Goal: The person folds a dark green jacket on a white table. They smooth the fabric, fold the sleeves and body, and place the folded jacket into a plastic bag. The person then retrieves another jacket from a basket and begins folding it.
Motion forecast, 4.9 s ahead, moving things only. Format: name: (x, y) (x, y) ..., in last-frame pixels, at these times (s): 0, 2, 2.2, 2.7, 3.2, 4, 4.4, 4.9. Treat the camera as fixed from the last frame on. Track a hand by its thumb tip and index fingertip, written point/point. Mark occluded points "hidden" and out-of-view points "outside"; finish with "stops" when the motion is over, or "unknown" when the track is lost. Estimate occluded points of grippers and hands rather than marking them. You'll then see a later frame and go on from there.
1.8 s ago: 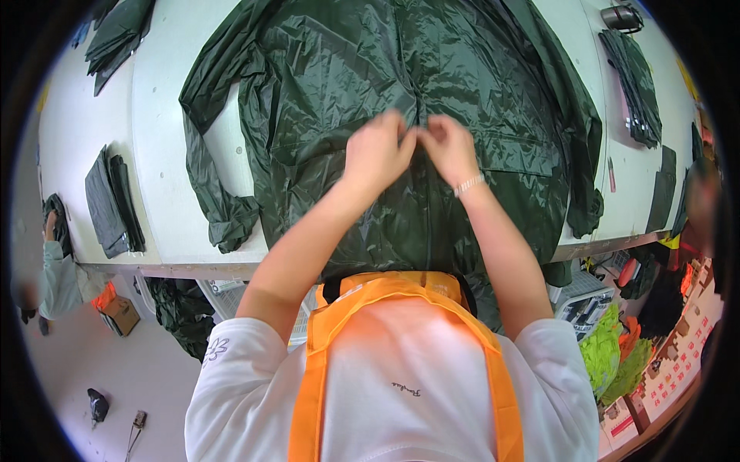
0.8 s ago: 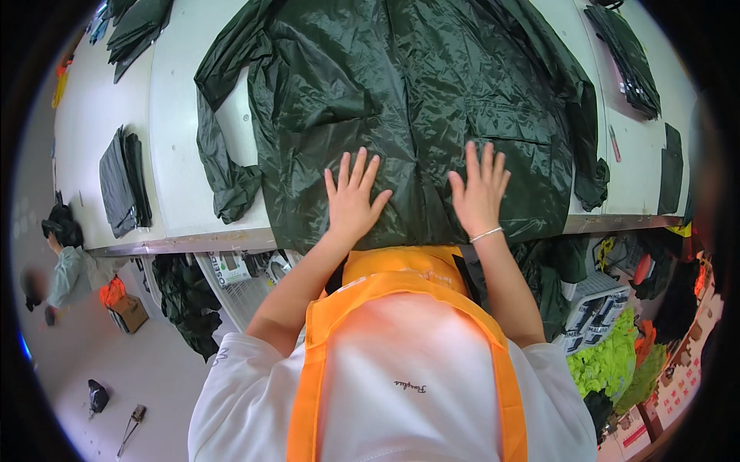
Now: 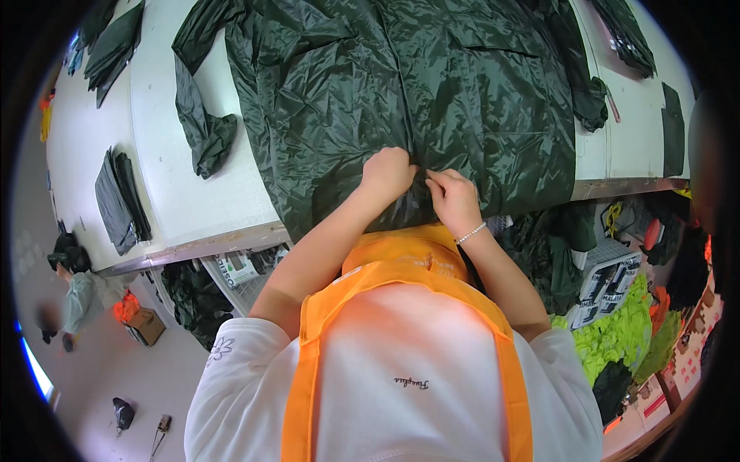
dark green jacket: (399, 69) (362, 51) (355, 46) (363, 54) (370, 51) stops
pink thread snips: (613, 105) (358, 30) (358, 30) (353, 31) (369, 70) (365, 70) (360, 69) (357, 64)
left hand: (418, 169)/(400, 173) (269, 88)/(264, 89) (270, 70)/(271, 58) (359, 76)/(356, 71) (358, 66)/(356, 64) (352, 73)/(353, 66) (353, 76)/(356, 68) (348, 75)/(353, 74)
right hand: (428, 182)/(430, 176) (349, 51)/(364, 47) (349, 48)/(367, 45) (345, 48)/(366, 48) (372, 81)/(387, 72) (372, 83)/(375, 73) (368, 81)/(369, 69) (366, 76)/(365, 65)

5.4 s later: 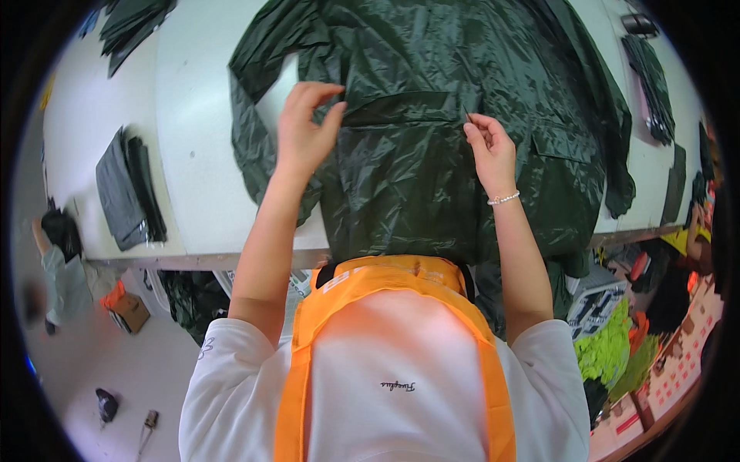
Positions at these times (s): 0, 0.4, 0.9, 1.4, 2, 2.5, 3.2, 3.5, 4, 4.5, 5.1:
dark green jacket: (457, 110) (461, 105) (466, 104) (465, 108) (465, 109) (466, 105) (449, 97) (449, 95) (450, 98) (449, 100) (437, 109)
pink thread snips: (471, 120) (454, 132) (466, 124) (462, 142) (457, 133) (489, 123) (410, 136) (368, 142) (368, 141) (369, 140) (459, 102)
left hand: (340, 107)/(340, 94) (372, 159)/(372, 152) (441, 133)/(439, 121) (441, 128)/(439, 125) (441, 130)/(442, 128) (427, 144)/(432, 134) (338, 122)/(335, 120) (336, 123)/(333, 121) (336, 126)/(332, 124) (336, 126)/(332, 123) (265, 200)/(253, 194)
right hand: (463, 128)/(468, 120) (445, 132)/(452, 127) (453, 120)/(458, 121) (458, 147)/(468, 136) (462, 140)/(463, 130) (477, 130)/(486, 115) (402, 137)/(404, 118) (351, 116)/(347, 135) (353, 118)/(346, 140) (352, 120)/(346, 140) (427, 117)/(443, 97)

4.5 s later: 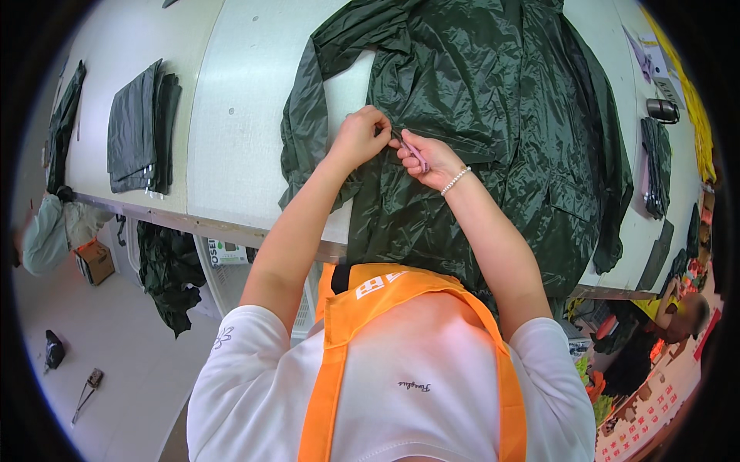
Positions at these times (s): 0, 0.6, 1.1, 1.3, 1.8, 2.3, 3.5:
dark green jacket: (491, 139) (485, 143) (491, 174) (490, 184) (497, 192) (497, 197) (552, 200)
pink thread snips: (414, 152) (502, 144) (398, 185) (407, 190) (431, 200) (438, 232) (474, 226)
left hand: (387, 130)/(384, 126) (302, 177)/(292, 167) (318, 195)/(323, 184) (351, 223)/(347, 189) (350, 209)/(358, 198) (361, 210)/(367, 212) (419, 192)/(414, 192)
right hand: (404, 130)/(393, 146) (473, 148)/(488, 135) (383, 199)/(385, 171) (378, 208)/(386, 187) (413, 206)/(408, 207) (404, 230)/(417, 224) (460, 236)/(456, 225)

